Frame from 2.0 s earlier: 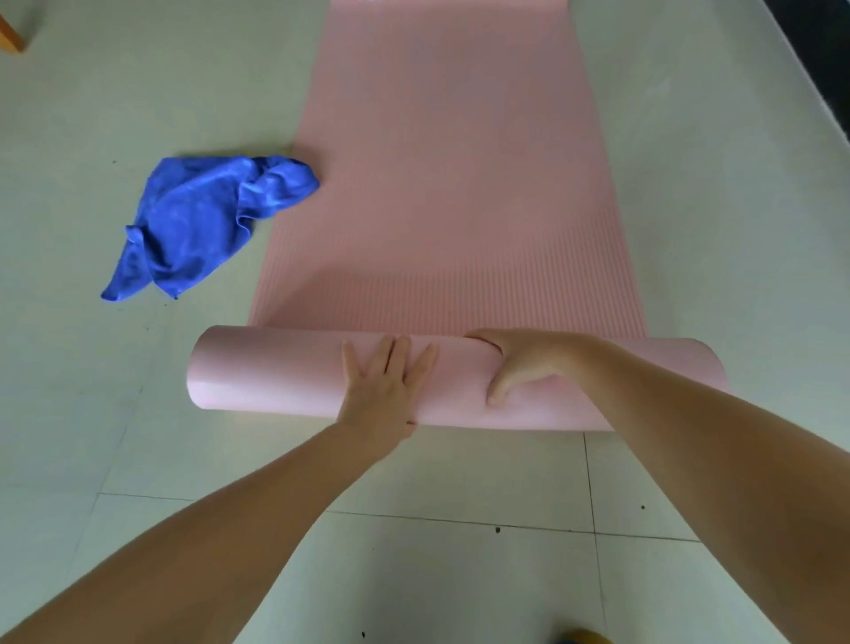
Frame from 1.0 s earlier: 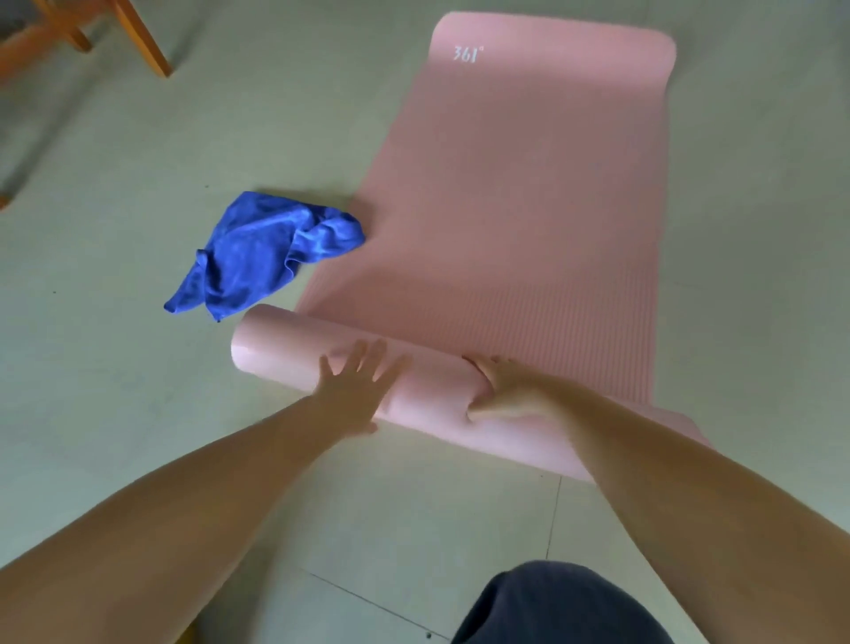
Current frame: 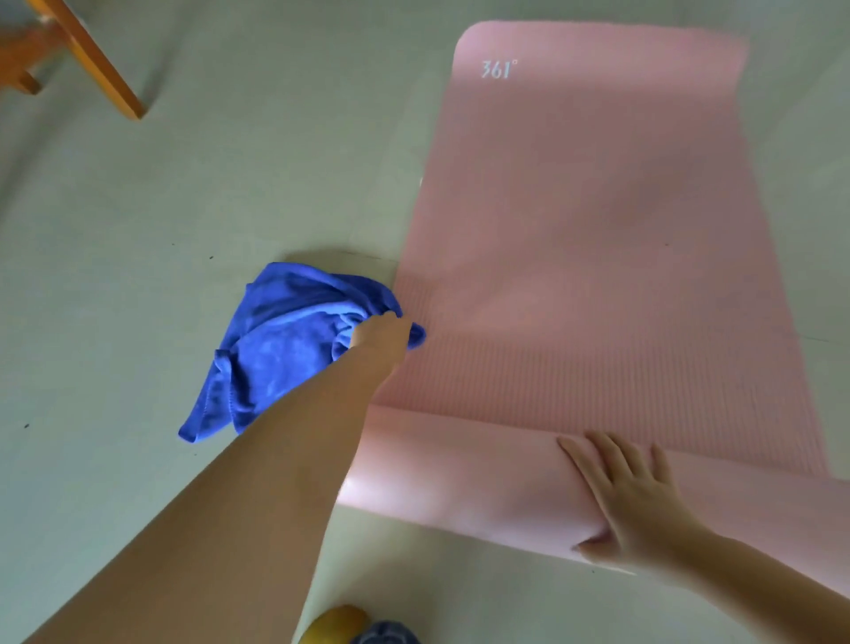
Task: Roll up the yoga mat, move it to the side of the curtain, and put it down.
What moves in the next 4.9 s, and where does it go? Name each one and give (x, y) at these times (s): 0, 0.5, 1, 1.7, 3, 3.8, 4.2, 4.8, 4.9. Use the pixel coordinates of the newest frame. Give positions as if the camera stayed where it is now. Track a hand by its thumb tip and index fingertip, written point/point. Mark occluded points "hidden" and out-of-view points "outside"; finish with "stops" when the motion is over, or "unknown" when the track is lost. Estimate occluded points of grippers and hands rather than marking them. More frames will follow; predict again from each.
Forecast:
pink yoga mat: (598, 319) (596, 314) (606, 315) (612, 260) (565, 172) (591, 137) (599, 132) (619, 99) (619, 97)
blue towel: (290, 339) (286, 310) (269, 332) stops
left hand: (381, 348)/(397, 322) (294, 389)/(288, 384) (479, 591)/(488, 453) (502, 358)/(543, 281) (527, 324)/(550, 234) (529, 223)/(537, 153) (527, 233)/(537, 159) (530, 153)/(548, 96) (545, 187)/(555, 122)
right hand: (586, 583)/(579, 448) (587, 576)/(582, 459) (584, 499)/(549, 413) (590, 407)/(589, 321) (589, 282)/(575, 243) (563, 248)/(560, 181) (567, 206)/(561, 158) (616, 157)/(607, 113) (616, 147)/(605, 109)

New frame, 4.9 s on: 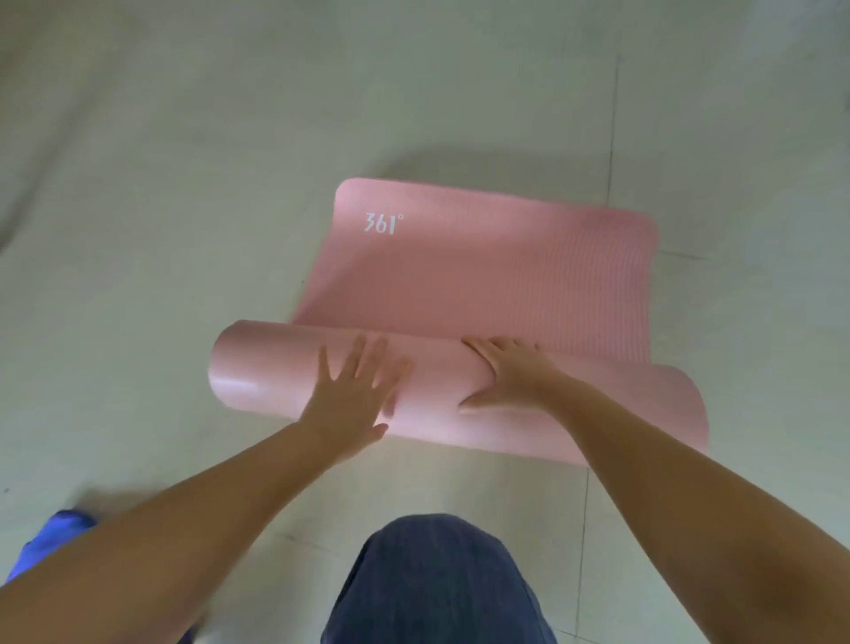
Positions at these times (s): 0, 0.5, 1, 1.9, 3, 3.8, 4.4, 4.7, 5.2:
pink yoga mat: (471, 332) (457, 318) (458, 296) (458, 248) (459, 222) outside outside outside outside
left hand: (369, 453)/(391, 365) (419, 403)/(426, 314) (421, 356)/(444, 281) (425, 248)/(437, 179) (327, 191)/(307, 222) outside outside outside outside
right hand: (458, 404)/(463, 331) (460, 340)/(477, 288) (479, 404)/(473, 321) (474, 298)/(476, 219) (470, 250)/(468, 195) outside outside outside outside

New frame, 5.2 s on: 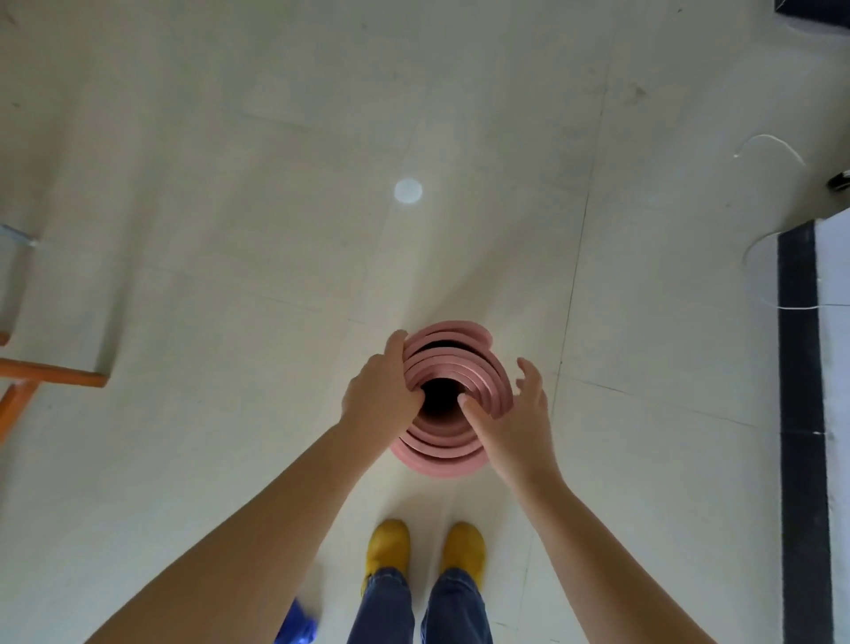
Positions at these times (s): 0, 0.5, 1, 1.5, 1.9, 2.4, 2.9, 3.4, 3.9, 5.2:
pink yoga mat: (448, 396) (476, 391) (707, 483) outside hidden hidden hidden hidden hidden hidden
left hand: (414, 384)/(404, 331) (432, 399)/(428, 357) (702, 478)/(685, 401) outside unknown
right hand: (462, 393)/(517, 355) (514, 417)/(514, 385) (833, 562)/(801, 520) outside unknown

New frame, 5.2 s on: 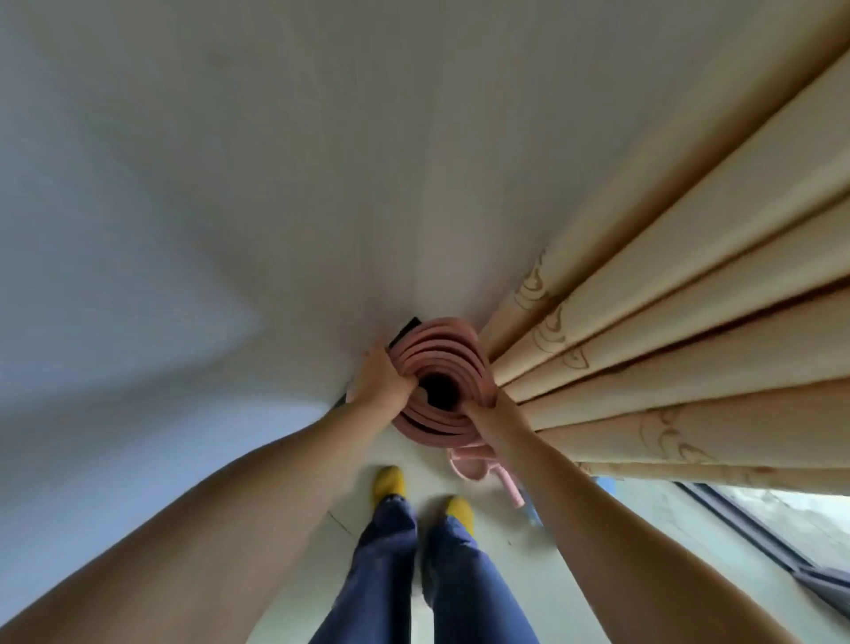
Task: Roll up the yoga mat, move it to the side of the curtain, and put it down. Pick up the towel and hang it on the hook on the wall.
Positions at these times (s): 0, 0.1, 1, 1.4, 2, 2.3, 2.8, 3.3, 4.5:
pink yoga mat: (441, 382) (434, 356) (419, 295) (419, 311) (419, 311) (419, 311) (419, 311) hidden hidden
left hand: (416, 377)/(394, 358) (407, 345)/(393, 333) (414, 284)/(382, 290) (388, 284)/(354, 282) (378, 262)/(364, 223) (341, 360)/(299, 321) outside unknown
right hand: (460, 403)/(464, 387) (450, 373)/(457, 357) (434, 290)/(470, 294) (454, 271)/(477, 269) (452, 263)/(454, 222) (454, 319)/(436, 271) outside outside unknown

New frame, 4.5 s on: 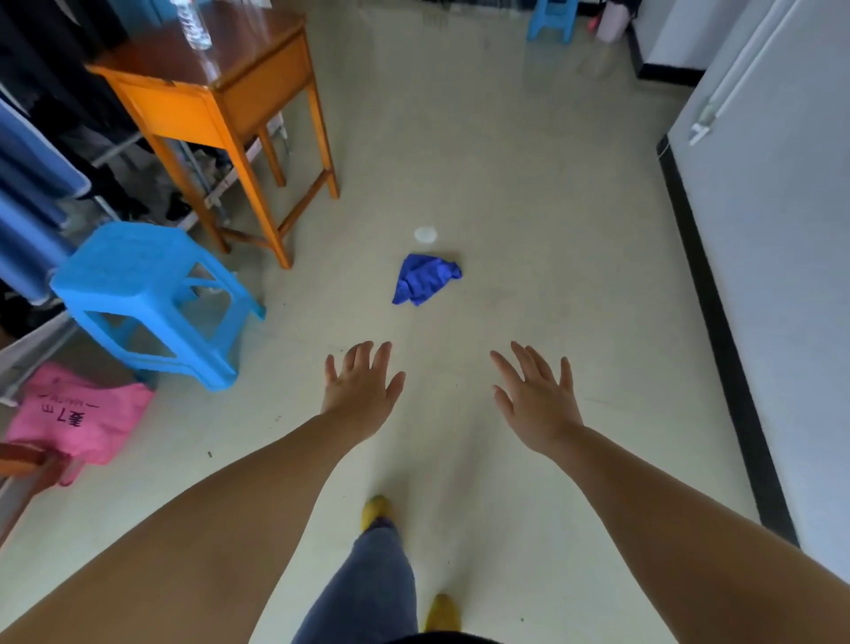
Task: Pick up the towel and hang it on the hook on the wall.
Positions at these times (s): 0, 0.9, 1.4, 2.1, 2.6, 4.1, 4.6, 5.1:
blue towel: (424, 277) (424, 277) (424, 277) (418, 259) (425, 139) (552, 117) (605, 531) hidden
left hand: (398, 370)/(384, 338) (389, 188)/(386, 178) (407, 247)/(405, 248) (398, 260)/(401, 261) (420, 102)/(427, 104) outside outside unknown
right hand: (498, 383)/(496, 346) (453, 181)/(453, 170) (435, 235)/(434, 231) (429, 258)/(433, 256) (444, 139)/(441, 137) (583, 138)/(574, 136) outside unknown

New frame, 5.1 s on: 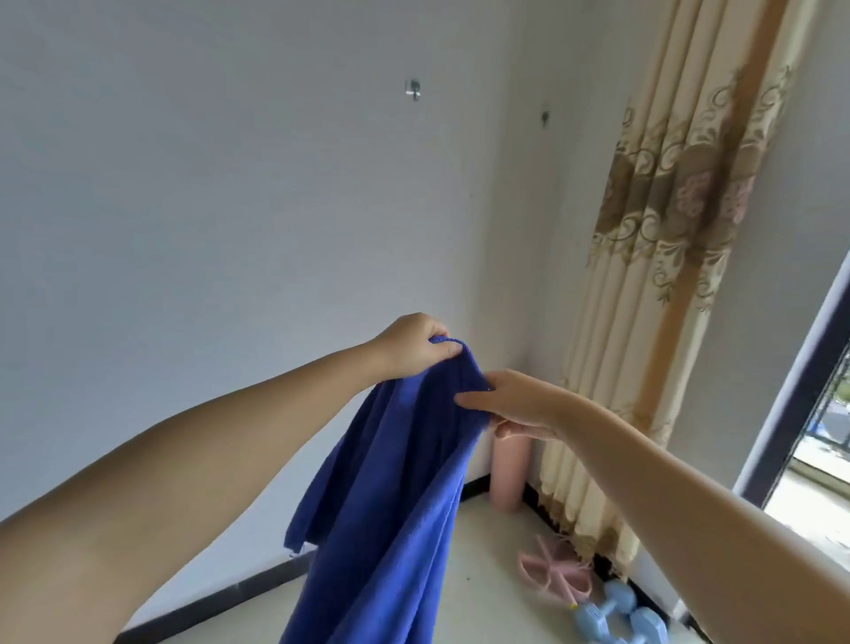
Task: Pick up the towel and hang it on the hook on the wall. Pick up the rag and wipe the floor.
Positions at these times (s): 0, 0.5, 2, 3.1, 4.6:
blue towel: (392, 498) (495, 275) (413, 192) hidden hidden
left hand: (458, 346)/(426, 352) (462, 199)/(456, 207) (407, 125)/(403, 127) outside unknown
right hand: (457, 399)/(458, 410) (494, 211)/(496, 223) (424, 134)/(424, 132) outside unknown

